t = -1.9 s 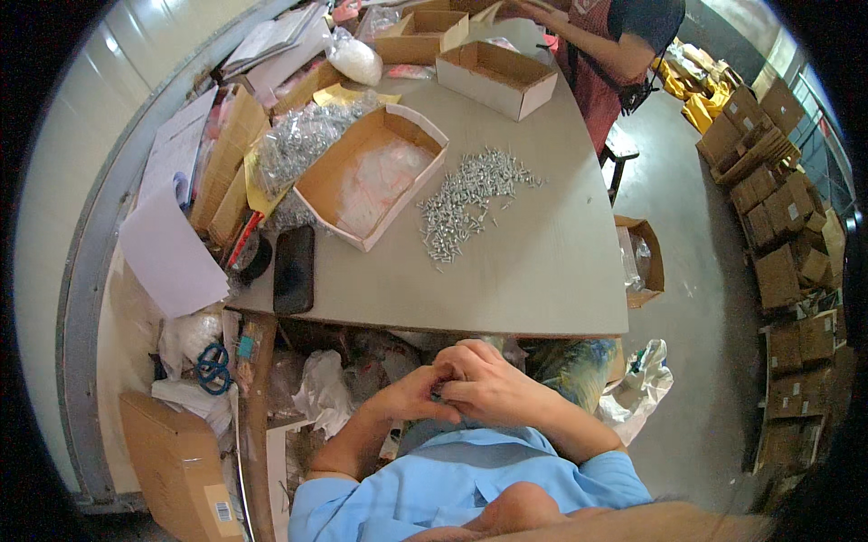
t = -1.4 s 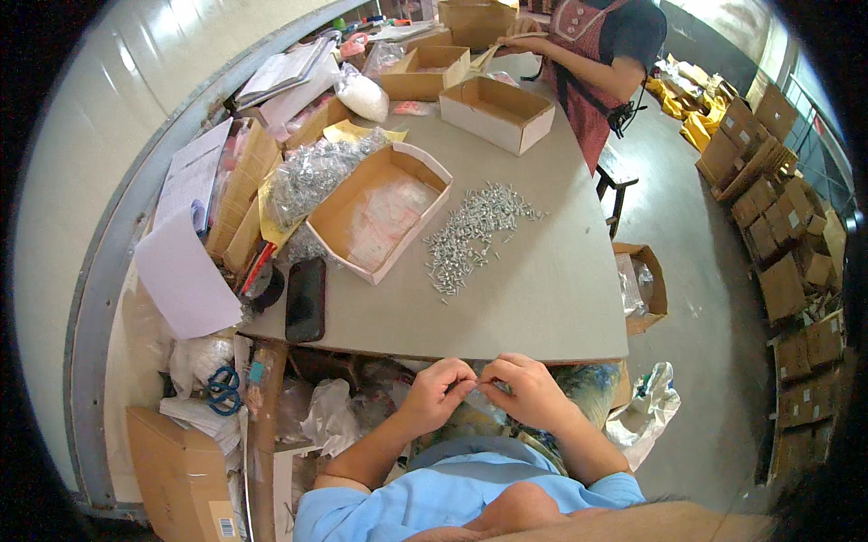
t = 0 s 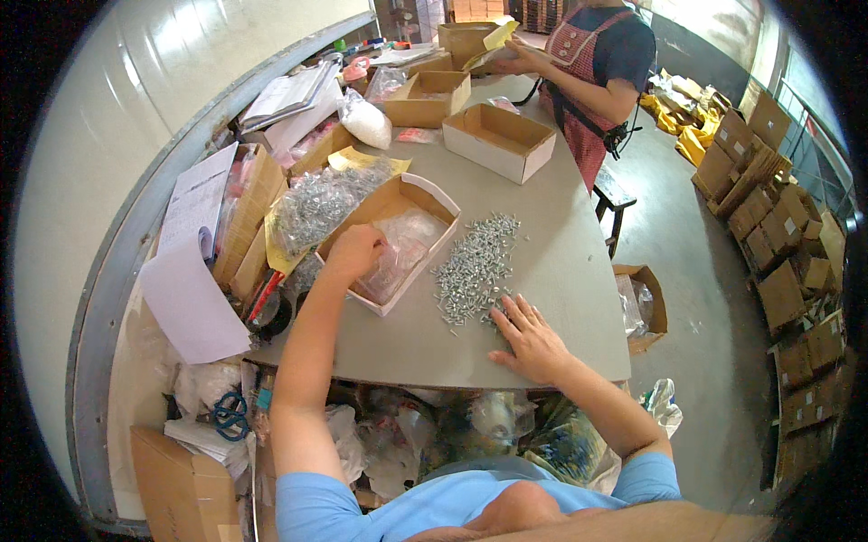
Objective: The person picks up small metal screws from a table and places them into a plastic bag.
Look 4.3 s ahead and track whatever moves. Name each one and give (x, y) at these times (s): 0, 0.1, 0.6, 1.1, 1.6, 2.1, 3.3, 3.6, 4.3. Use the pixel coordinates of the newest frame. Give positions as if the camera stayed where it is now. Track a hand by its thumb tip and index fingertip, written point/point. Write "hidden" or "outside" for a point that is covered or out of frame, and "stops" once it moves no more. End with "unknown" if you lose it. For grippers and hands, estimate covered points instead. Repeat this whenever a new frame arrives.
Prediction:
small clear plastic bag: hidden hidden (370, 248) (372, 247) (440, 409) (479, 447) (508, 432) stops
small bunch of metal screws: (499, 310) (508, 322) (498, 330) (506, 348) (501, 354) (508, 356) (498, 361) (505, 374) (515, 366)
left hand: (380, 253)/(382, 244) (378, 250)/(375, 244) (371, 245)/(362, 242) (370, 240)/(367, 235) (442, 400)/(441, 396) (483, 454)/(481, 448) (521, 441)/(515, 428) stops
right hand: (493, 354)/(497, 308) (501, 366)/(509, 318) (486, 371)/(492, 323) (531, 353)/(532, 322) (524, 367)/(512, 345) (525, 367)/(523, 343) (502, 375)/(504, 364) (496, 374)/(496, 363) (504, 365)/(508, 356)

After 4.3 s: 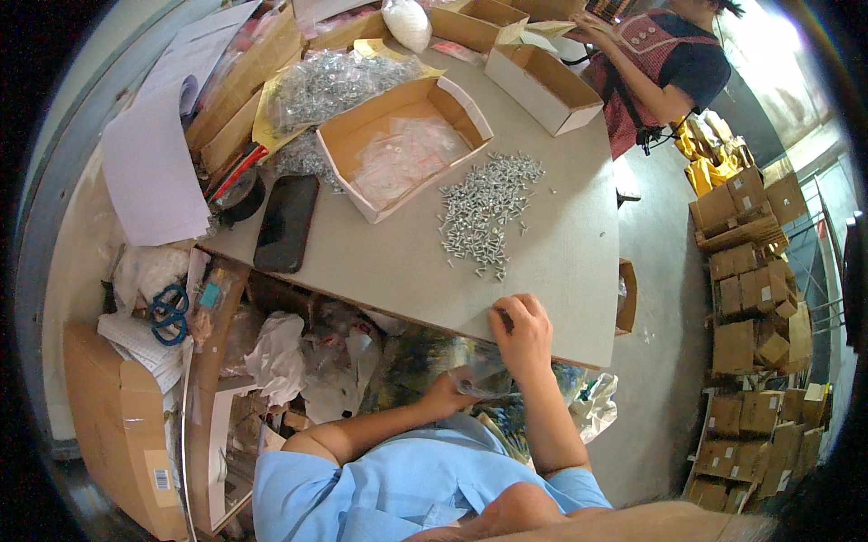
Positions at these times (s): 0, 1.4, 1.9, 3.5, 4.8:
small clear plastic bag: (468, 385) (447, 383) (444, 382) hidden hidden
small clear plastic bag: hidden hidden hidden (384, 135) (450, 389)
small bunch of metal screws: (505, 318) (494, 356) hidden hidden hidden
small bunch of metal screws: hidden hidden hidden (501, 248) (481, 289)
left hand: (483, 401)/(474, 387) (455, 396)/(453, 381) (445, 397)/(448, 369) (383, 141)/(377, 125) (455, 406)/(455, 394)
right hand: (493, 314)/(499, 306) (489, 357)/(492, 349) (457, 401)/(459, 393) (508, 277)/(504, 251) (507, 321)/(511, 312)

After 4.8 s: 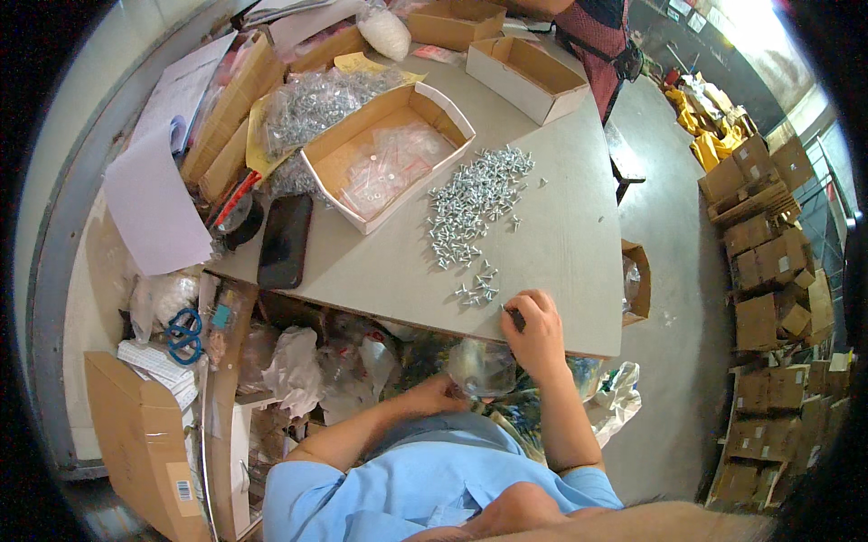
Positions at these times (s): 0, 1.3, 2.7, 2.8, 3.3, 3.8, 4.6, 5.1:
small clear plastic bag: (461, 390) (478, 383) (480, 384) (480, 384) (480, 383) (474, 385) (451, 397) (456, 401)
small bunch of metal screws: (479, 287) (485, 293) (481, 260) (475, 266) (473, 310) (492, 347) hidden hidden
left hand: (467, 407)/(467, 394) (491, 397)/(489, 381) (495, 400)/(490, 381) (496, 400)/(490, 382) (498, 398)/(493, 382) (493, 387)/(482, 385) (452, 408)/(455, 387) (450, 398)/(448, 396)
right hand: (508, 318)/(512, 309) (493, 292)/(494, 283) (489, 267)/(484, 253) (481, 269)/(480, 258) (463, 314)/(470, 306) (485, 350)/(489, 343) (461, 411)/(463, 402) (465, 405)/(466, 396)

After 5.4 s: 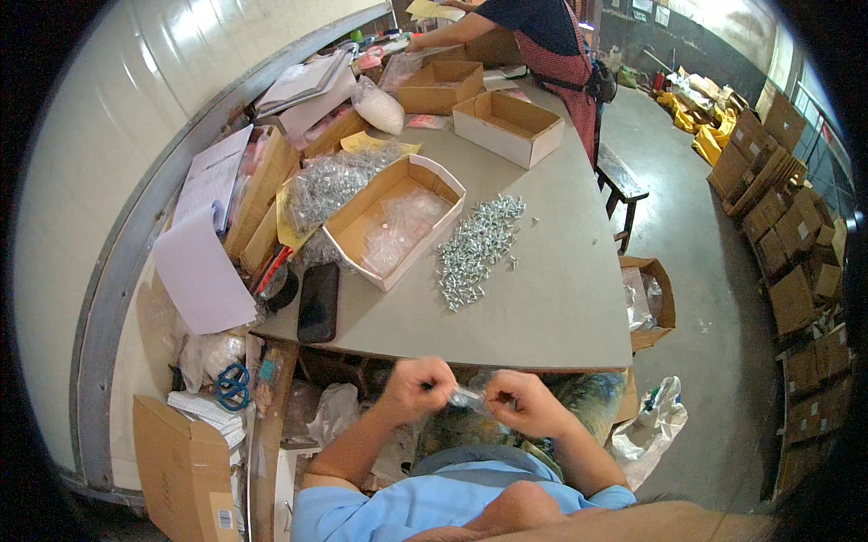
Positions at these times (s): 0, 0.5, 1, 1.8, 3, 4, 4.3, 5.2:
small clear plastic bag: (469, 398) (392, 230) hidden hidden hidden hidden hidden hidden
small clear plastic bag: hidden hidden (389, 206) (437, 397) (507, 417) (515, 419) (508, 418) (506, 417)
small bunch of metal screws: hidden hidden (460, 290) (506, 323) (484, 311) (490, 305) (496, 319) (491, 323)
left hand: (444, 385)/(442, 384) (396, 219)/(389, 213) (388, 203)/(385, 200) (441, 393)/(437, 396) (522, 428)/(516, 416) (528, 431)/(525, 419) (523, 428)/(519, 419) (521, 426)/(521, 415)
right hand: (491, 407)/(493, 400) (511, 364)/(516, 362) (460, 338)/(454, 304) (515, 354)/(526, 310) (489, 313)/(491, 305) (511, 342)/(497, 310) (530, 354)/(524, 315) (497, 339)/(494, 325)

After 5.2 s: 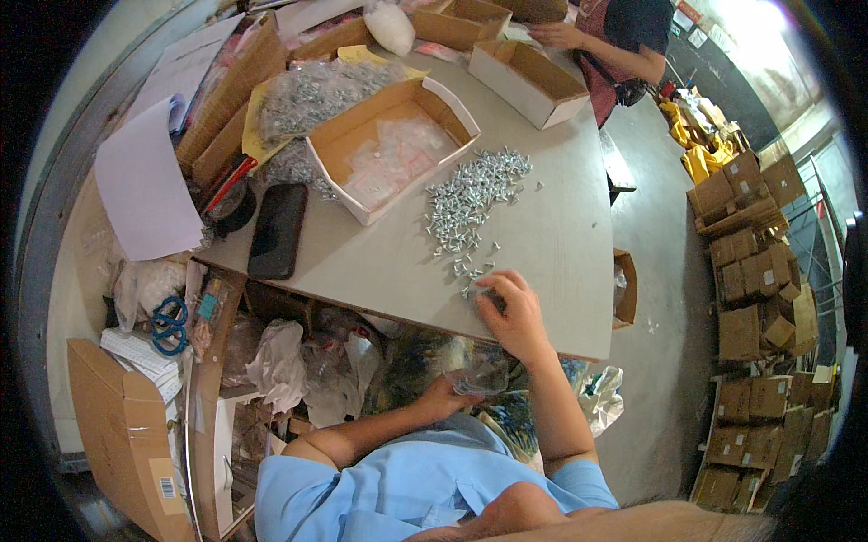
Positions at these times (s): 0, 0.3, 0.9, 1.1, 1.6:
small bunch of metal screws: (476, 286) (472, 282) (481, 329) (474, 292) (476, 341)
right hand: (480, 306)/(479, 289) (477, 284)/(480, 275) (479, 329)/(481, 322) (466, 301)/(472, 289) (471, 342)/(477, 334)

